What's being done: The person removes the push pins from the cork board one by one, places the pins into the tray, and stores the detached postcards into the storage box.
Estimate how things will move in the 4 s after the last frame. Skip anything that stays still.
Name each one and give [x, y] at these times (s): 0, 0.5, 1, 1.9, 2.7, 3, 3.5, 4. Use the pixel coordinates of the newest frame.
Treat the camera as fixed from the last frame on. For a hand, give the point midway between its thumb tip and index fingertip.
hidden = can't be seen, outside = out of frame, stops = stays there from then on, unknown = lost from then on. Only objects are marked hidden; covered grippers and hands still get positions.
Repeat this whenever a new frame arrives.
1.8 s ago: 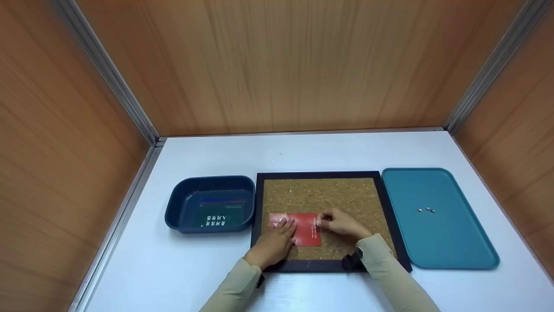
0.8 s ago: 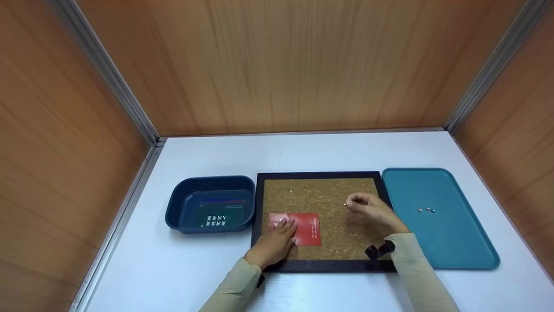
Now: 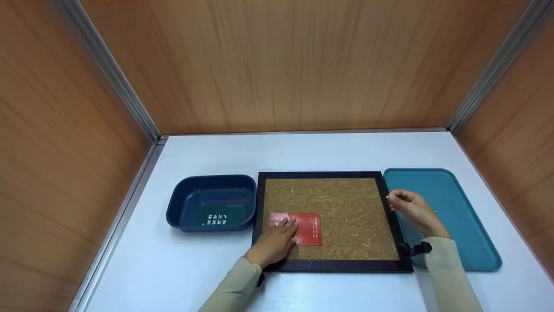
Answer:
small metal push pin: [388, 198] [411, 198] [423, 200] [433, 209] [430, 214] stops
right hand: [384, 198] [407, 200] [420, 202] [432, 211] [429, 217] stops

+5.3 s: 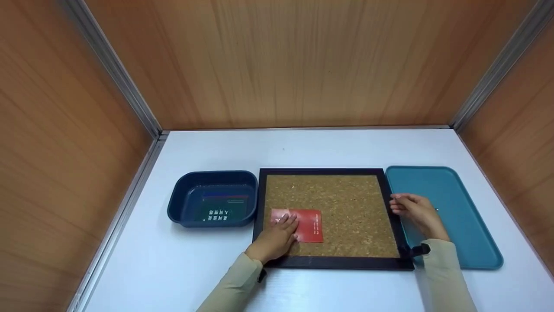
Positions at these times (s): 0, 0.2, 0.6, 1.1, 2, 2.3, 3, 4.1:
right hand: [389, 196] [378, 196] [358, 198] [337, 204] [323, 211] [323, 211] [321, 212] [314, 220]

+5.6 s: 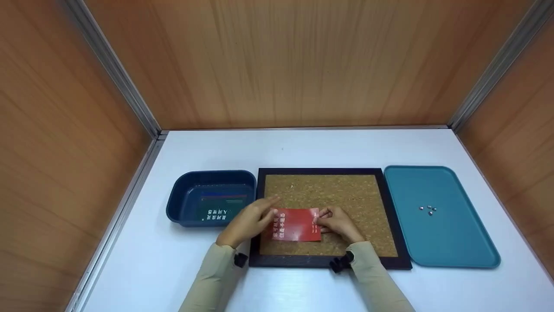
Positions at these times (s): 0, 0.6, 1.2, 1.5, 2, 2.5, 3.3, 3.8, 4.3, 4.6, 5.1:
red postcard with white text: [295, 224] [294, 224] [294, 224] [295, 224] [294, 224] [294, 224] [295, 224] [294, 223] [292, 217] [286, 214] [278, 205]
left hand: [275, 204] [240, 184] [203, 176] [187, 176] [168, 181] [165, 185] [167, 192] stops
right hand: [312, 220] [313, 220] [312, 219] [313, 220] [312, 220] [312, 220] [312, 220] [312, 218] [310, 212] [306, 208] [298, 200]

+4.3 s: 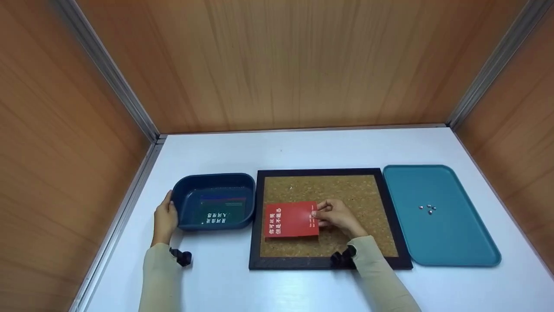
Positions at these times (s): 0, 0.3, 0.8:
red postcard with white text: [292, 219] [286, 216] [278, 207]
right hand: [309, 213] [305, 210] [297, 202]

